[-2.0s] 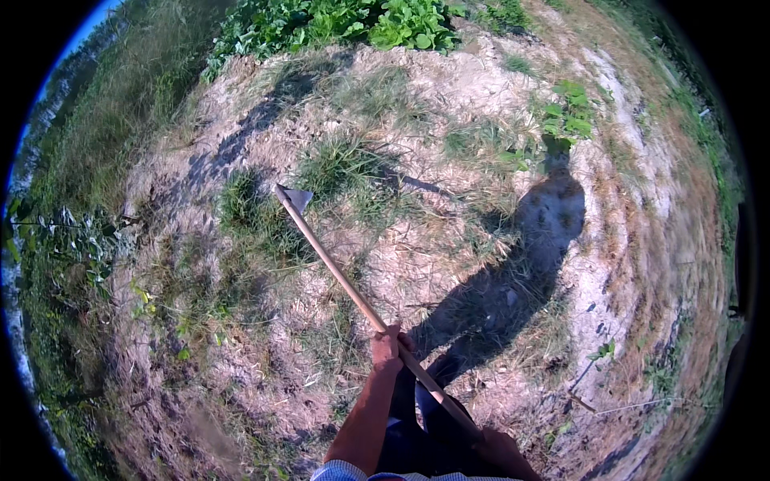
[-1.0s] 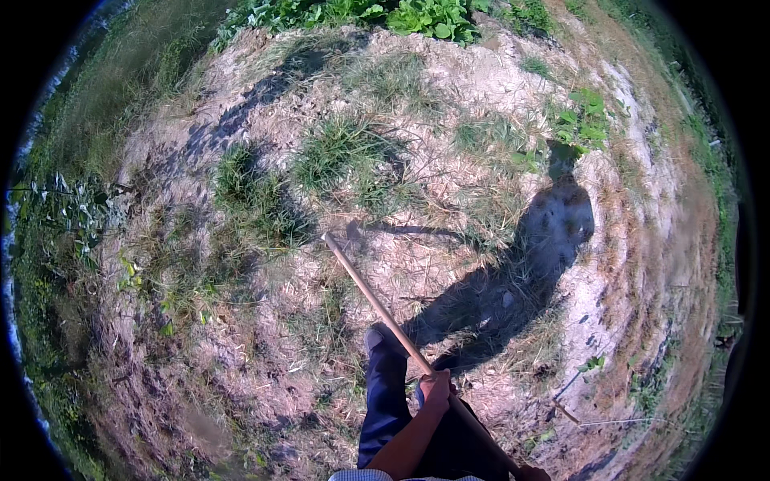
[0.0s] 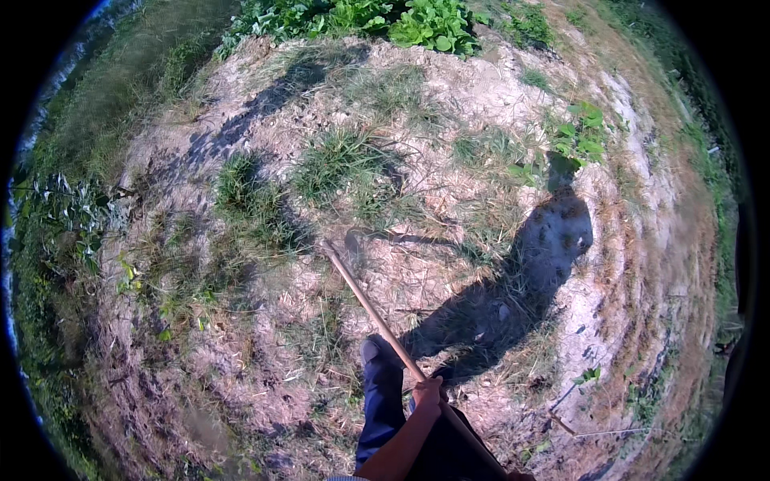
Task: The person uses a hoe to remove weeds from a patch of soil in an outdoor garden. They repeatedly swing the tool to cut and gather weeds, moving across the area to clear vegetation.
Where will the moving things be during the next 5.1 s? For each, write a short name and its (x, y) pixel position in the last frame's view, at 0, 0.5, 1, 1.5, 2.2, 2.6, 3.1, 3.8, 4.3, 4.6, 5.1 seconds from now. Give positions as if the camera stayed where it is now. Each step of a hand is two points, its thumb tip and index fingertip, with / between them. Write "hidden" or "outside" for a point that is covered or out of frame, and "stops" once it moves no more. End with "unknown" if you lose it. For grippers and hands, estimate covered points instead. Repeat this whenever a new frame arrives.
long wooden-handled hoe: (395, 344) (357, 330) (345, 323) (381, 358) (353, 327) (402, 350) (392, 364) (396, 351) (430, 361) (359, 360) (375, 370)
left hand: (440, 375)/(438, 383) (391, 348)/(390, 355) (391, 347)/(390, 353) (438, 387)/(435, 393) (415, 355)/(415, 363) (451, 373)/(451, 385) (445, 375)/(445, 384) (433, 363)/(433, 371) (473, 381)/(471, 386) (396, 364)/(396, 370) (413, 372)/(412, 379)
right hand: (506, 480)/outside (473, 458)/(482, 454) (474, 453)/(485, 448) (518, 476)/(523, 475) (483, 456)/(495, 448) (527, 473)/(534, 467) (526, 472)/(532, 466) (513, 466)/(526, 461) (541, 477)/(550, 471) (504, 448)/(514, 439) (513, 466)/(523, 456)

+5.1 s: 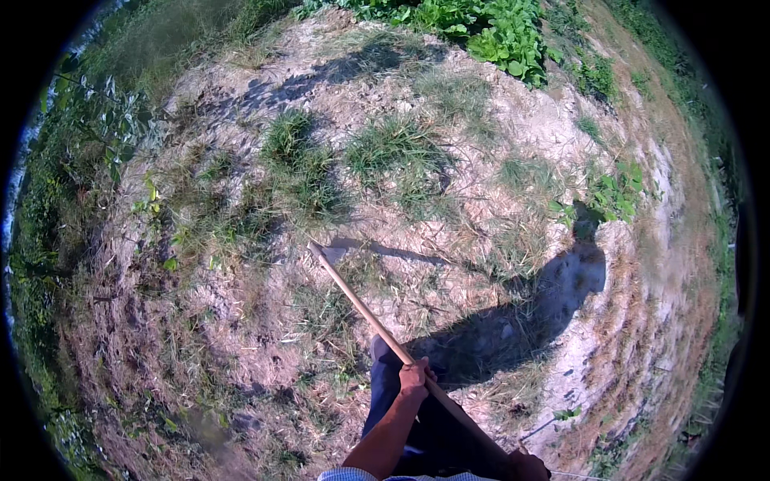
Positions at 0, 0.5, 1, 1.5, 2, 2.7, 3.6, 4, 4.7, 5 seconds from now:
long wooden-handled hoe: (396, 346) (361, 324) (427, 339) (450, 347) (410, 332) (422, 351) (387, 351) (416, 380) (414, 370) (374, 354)
left hand: (428, 359)/(425, 365) (393, 330)/(394, 336) (468, 355)/(468, 364) (474, 355)/(473, 364) (441, 340)/(441, 347) (452, 353)/(451, 359) (415, 353)/(416, 360) (449, 382)/(447, 387) (451, 374)/(450, 381) (409, 359)/(408, 365)
right hand: (506, 468)/(516, 460) (488, 430)/(499, 423) (548, 448)/(555, 446) (558, 460)/(562, 456) (527, 448)/(537, 444) (548, 447)/(560, 439) (520, 447)/(531, 440) (554, 455)/(565, 446) (549, 461)/(556, 454) (519, 441)/(528, 436)

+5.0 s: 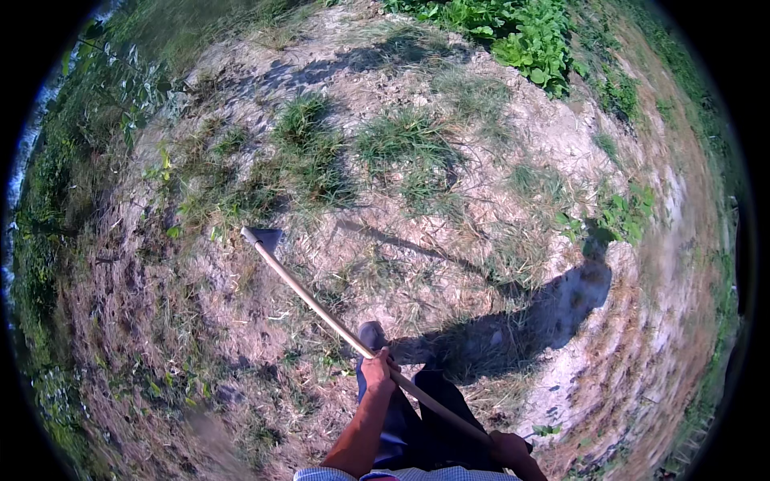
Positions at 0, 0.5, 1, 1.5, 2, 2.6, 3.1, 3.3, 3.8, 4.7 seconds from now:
long wooden-handled hoe: (351, 339) (400, 352) (370, 339) (413, 351) (442, 359) (400, 331) (390, 338) (339, 326) (377, 358) (439, 236)
left hand: (386, 349)/(384, 355) (429, 364)/(426, 369) (402, 348)/(400, 355) (446, 363)/(444, 369) (467, 380)/(463, 385) (426, 341)/(424, 346) (423, 355)/(421, 361) (369, 334)/(368, 339) (395, 354)/(392, 360) (453, 275)/(450, 281)
right hand: (486, 449)/(496, 445) (512, 470)/(526, 464) (488, 461)/(500, 456) (520, 472)/(531, 465) outside (501, 468)/(513, 464) (510, 465)/(519, 459) (479, 444)/(490, 436) (510, 457)/(515, 452) (535, 412)/(532, 414)

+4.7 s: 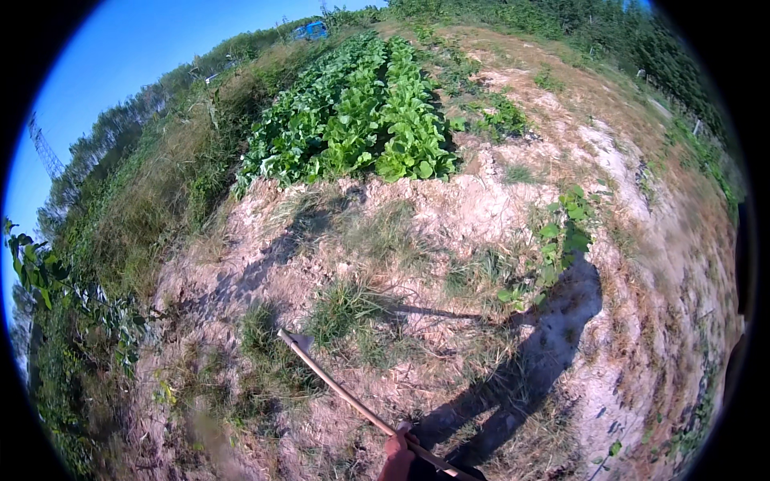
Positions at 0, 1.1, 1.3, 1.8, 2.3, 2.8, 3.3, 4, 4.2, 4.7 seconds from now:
long wooden-handled hoe: (369, 415) (376, 386) (438, 406) (394, 386) (406, 393) (358, 373) (406, 403) (462, 423) (439, 406) (392, 348)
left hand: (406, 428)/(405, 433) (401, 399)/(401, 406) (456, 413)/(455, 420) (418, 393)/(417, 399) (433, 407)/(432, 413) (380, 378)/(379, 385) (437, 418)/(437, 423) (495, 444)/(493, 449) (473, 425)/(471, 430) (433, 364)/(431, 372)
right hand: outside (491, 471)/(499, 469) outside outside/(512, 478) outside/(518, 479) (466, 464)/(478, 461) outside outside outside (516, 465)/(530, 462)

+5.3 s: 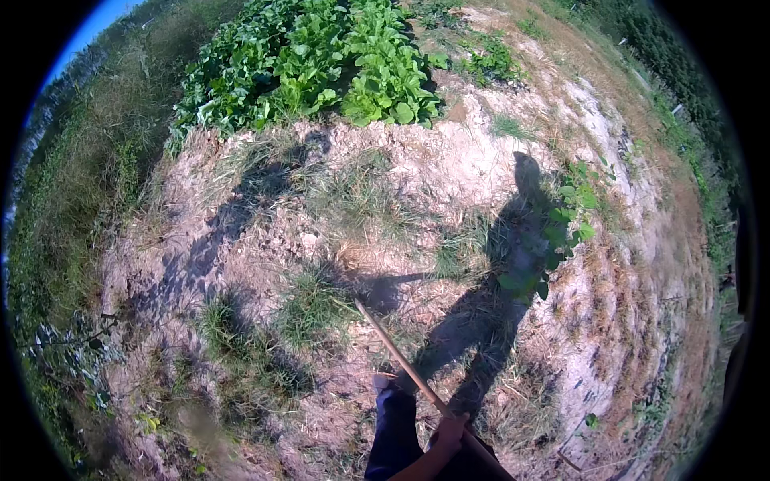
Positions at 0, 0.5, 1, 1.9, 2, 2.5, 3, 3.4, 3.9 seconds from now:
long wooden-handled hoe: (421, 384) (394, 349) (442, 374) (336, 300) (306, 284) (377, 349) (295, 303) (376, 351) (382, 355)
left hand: (463, 410)/(461, 417) (428, 365)/(427, 372) (480, 395)/(477, 401) (399, 326)/(395, 332) (373, 312)/(369, 315) (415, 368)/(416, 375) (336, 315)/(338, 326) (413, 367)/(412, 373) (411, 360)/(412, 369)
right hand: outside (505, 471)/(513, 465) (553, 473)/(555, 472) (494, 426)/(504, 419) (472, 419)/(483, 411) (487, 455)/(492, 447) (435, 413)/(448, 405) (489, 461)/(493, 451) (498, 457)/(503, 451)

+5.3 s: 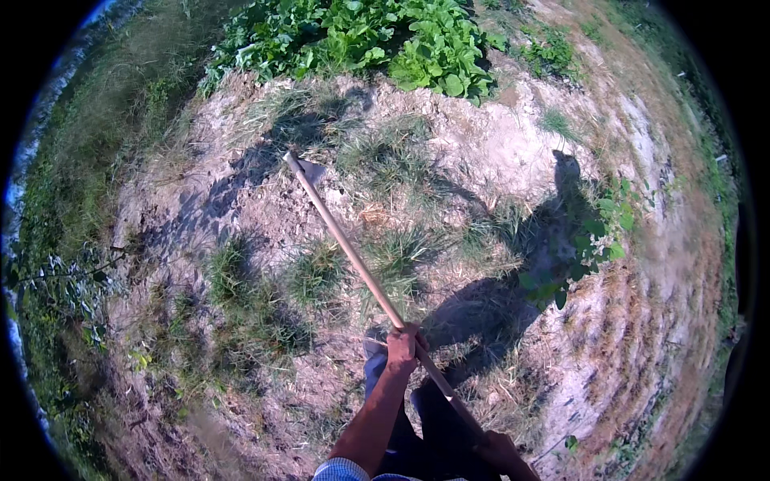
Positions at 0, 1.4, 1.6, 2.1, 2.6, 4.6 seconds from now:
long wooden-handled hoe: (377, 292) (398, 366) (348, 332) (367, 358) (290, 328) (317, 398)
left hand: (414, 322)/(414, 332) (440, 385)/(437, 390) (394, 354)/(393, 361) (400, 368)/(399, 375) (332, 340)/(336, 348) (351, 395)/(354, 400)
right hand: (475, 453)/(485, 446) (512, 478)/(519, 475) (477, 453)/(490, 447) (473, 467)/(485, 461) (443, 429)/(455, 422) (487, 462)/(501, 445)

